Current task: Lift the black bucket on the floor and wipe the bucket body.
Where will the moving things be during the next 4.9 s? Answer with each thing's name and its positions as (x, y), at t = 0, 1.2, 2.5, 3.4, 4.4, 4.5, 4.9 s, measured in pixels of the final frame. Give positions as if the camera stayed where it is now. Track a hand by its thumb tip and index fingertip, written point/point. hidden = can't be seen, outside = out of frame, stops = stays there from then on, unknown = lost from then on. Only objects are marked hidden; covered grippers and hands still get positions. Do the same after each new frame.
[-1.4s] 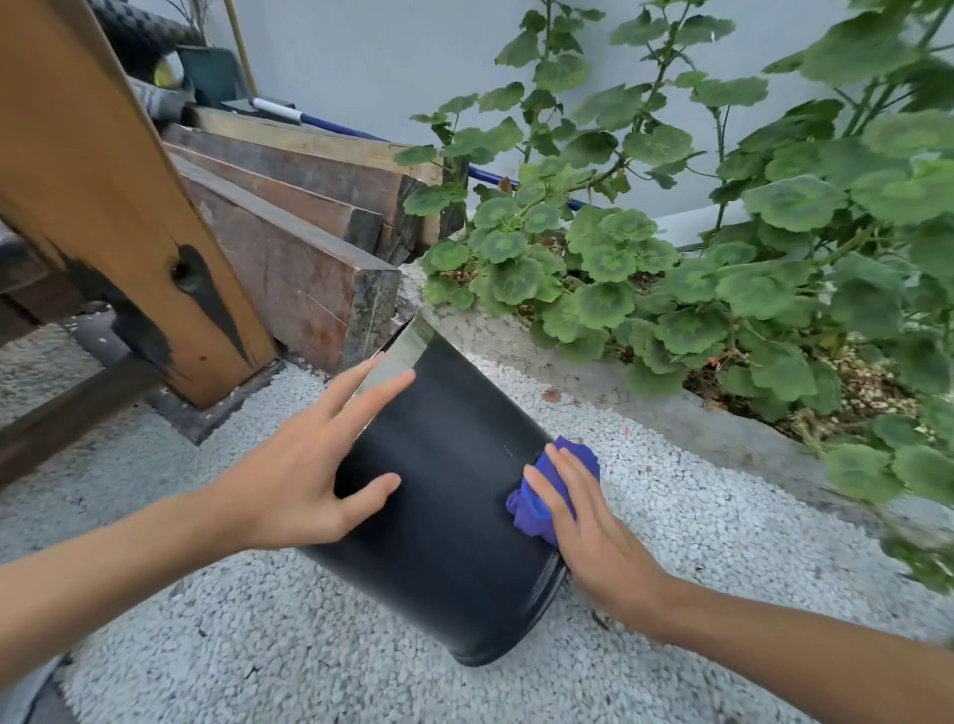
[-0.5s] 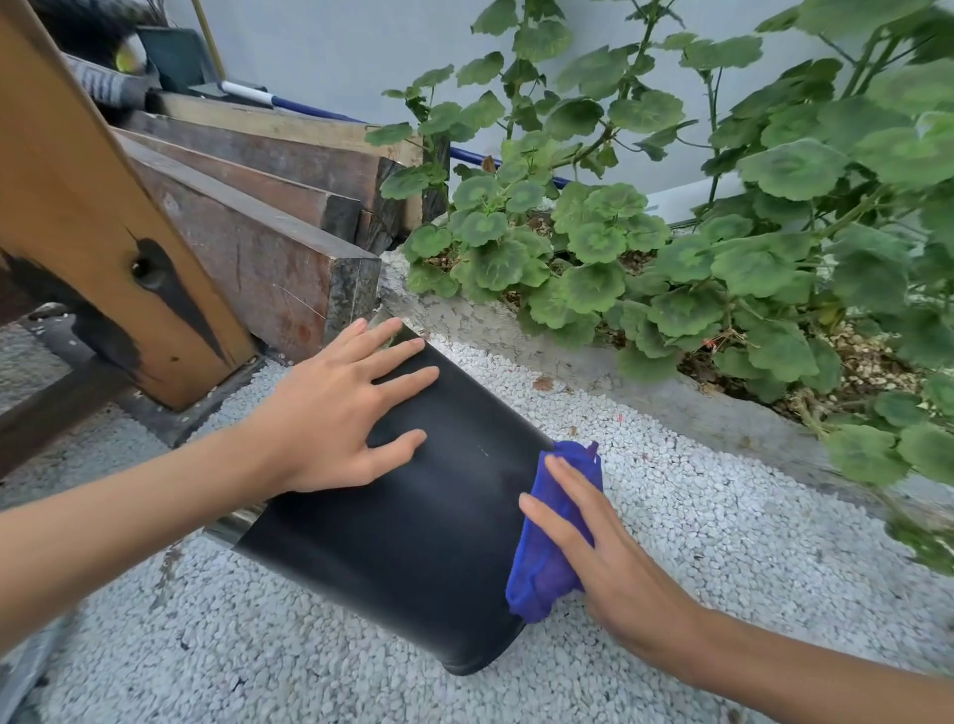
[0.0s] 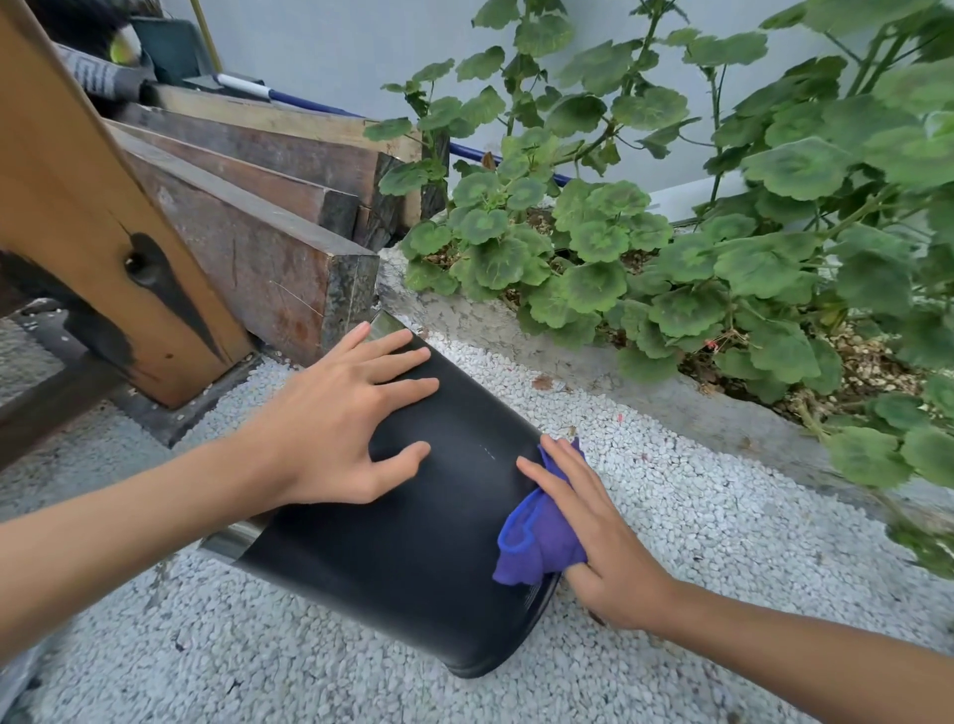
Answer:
black bucket with silver rim: (395, 508) (407, 494) (419, 500) (419, 520) (435, 531) (442, 511) (430, 525)
purple cloth: (540, 525) (564, 438) (597, 520) (597, 482) (600, 538) (600, 543) (581, 584)
left hand: (423, 450)/(432, 384) (420, 370)/(358, 283) (465, 387)/(427, 349) (456, 461)/(421, 381) (429, 454)/(437, 299) (424, 453)/(420, 297) (461, 390)/(427, 307)
right hand: (580, 549)/(523, 459) (553, 426)/(549, 428) (599, 515)/(603, 459) (570, 445)/(586, 441) (584, 452)/(580, 484) (594, 466)/(585, 493) (581, 513)/(575, 517)

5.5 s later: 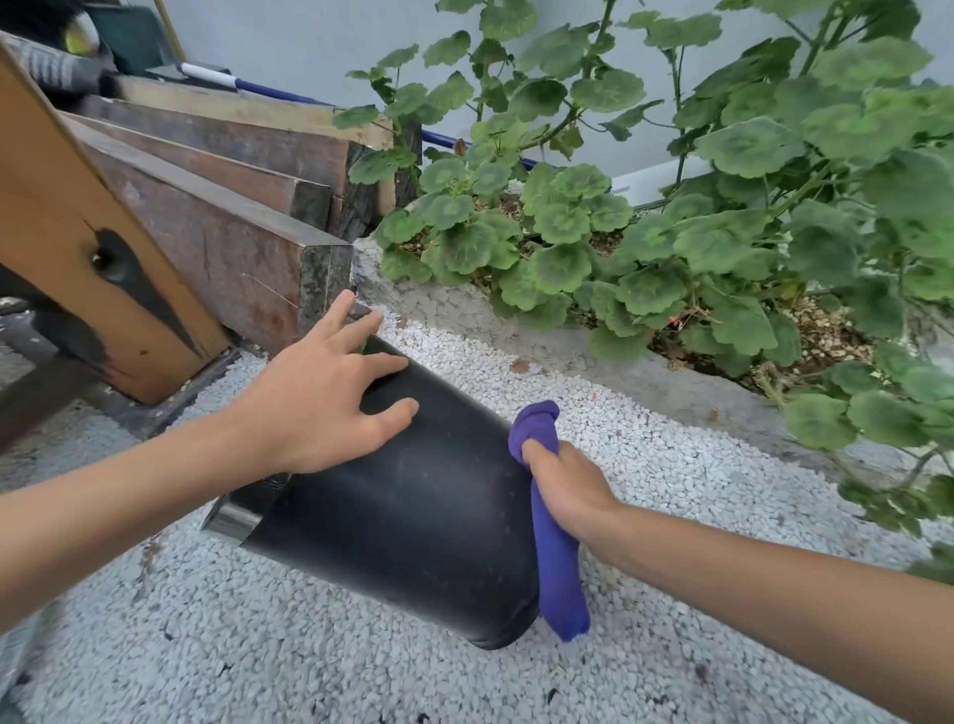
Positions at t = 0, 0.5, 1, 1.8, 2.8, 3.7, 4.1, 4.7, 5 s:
black bucket with silver rim: (391, 490) (401, 490) (392, 498) (408, 537) (399, 493) (423, 482) (420, 482) (435, 483) (438, 484)
purple cloth: (550, 519) (552, 473) (550, 483) (565, 548) (528, 543) (566, 481) (568, 477) (599, 507) (630, 522)
left hand: (420, 397)/(411, 350) (430, 391)/(425, 341) (410, 375)/(385, 303) (427, 446)/(395, 343) (395, 343)/(355, 301) (476, 424)/(426, 346) (461, 424)/(409, 356) (485, 423)/(432, 358) (503, 427)/(455, 359)
right hand: (530, 442)/(536, 464) (512, 405)/(526, 407) (522, 420)/(521, 444) (547, 493)/(564, 480) (511, 546)/(543, 486) (544, 425)/(553, 380) (498, 424)/(476, 373) (537, 393)/(523, 383) (568, 419)/(581, 431)

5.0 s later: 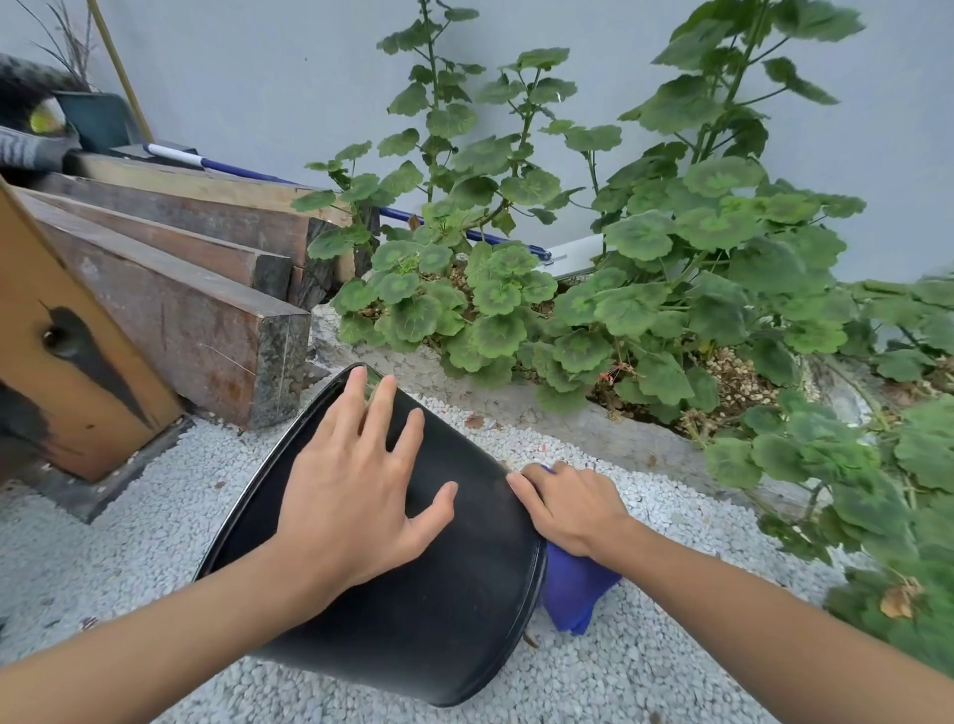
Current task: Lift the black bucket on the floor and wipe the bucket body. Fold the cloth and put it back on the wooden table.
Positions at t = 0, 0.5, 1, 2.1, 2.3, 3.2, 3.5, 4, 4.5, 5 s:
black bucket with silver rim: (385, 545) (382, 550) (408, 570) (288, 416) (278, 418) (271, 391) stops
purple cloth: (574, 570) (581, 521) (555, 559) (417, 446) (392, 440) (315, 250) outside hidden hidden hidden
left hand: (445, 486)/(401, 424) (452, 485)/(422, 420) (499, 435)/(484, 362) (213, 312)/(223, 320) (203, 331)/(221, 331) (264, 198)/(296, 197) outside unknown
right hand: (511, 473)/(528, 483) (521, 433)/(538, 444) (494, 443)/(512, 447) (394, 354)/(410, 360) (371, 355)/(388, 349) (292, 163)/(321, 138) outside unknown

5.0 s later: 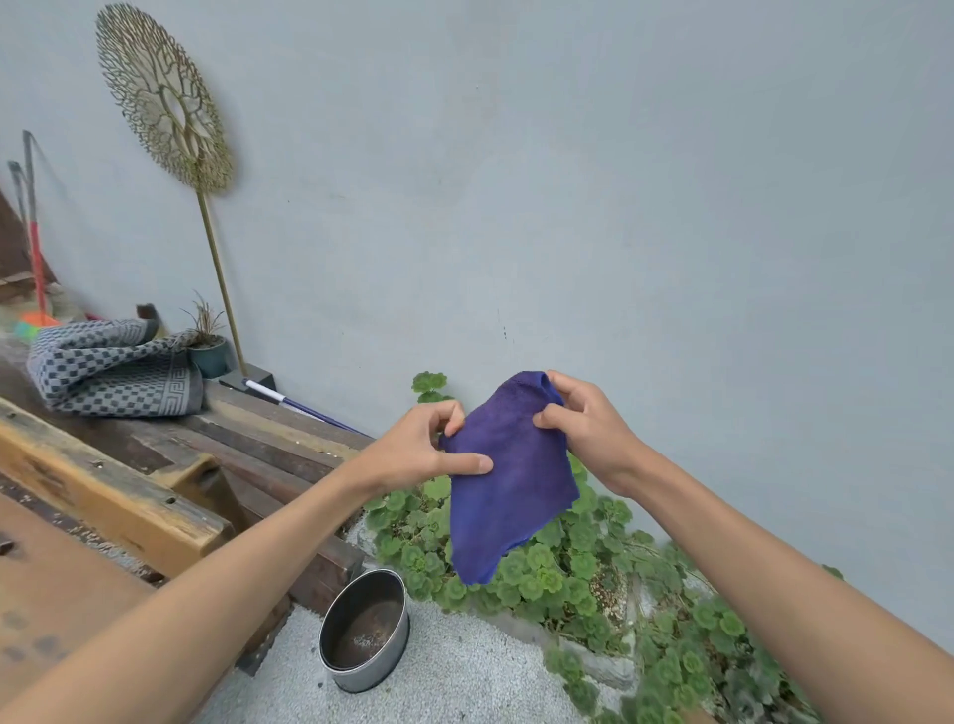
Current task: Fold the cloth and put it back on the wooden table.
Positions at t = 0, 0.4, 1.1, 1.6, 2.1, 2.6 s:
purple cloth: (510, 472) (512, 472) (396, 512) (245, 693) outside outside
left hand: (487, 466)/(447, 437) (500, 450)/(483, 442) (344, 518)/(331, 501) outside/(133, 722) outside unknown
right hand: (536, 422)/(516, 405) (541, 415)/(538, 418) (447, 470)/(447, 472) (304, 633)/(303, 636) outside outside

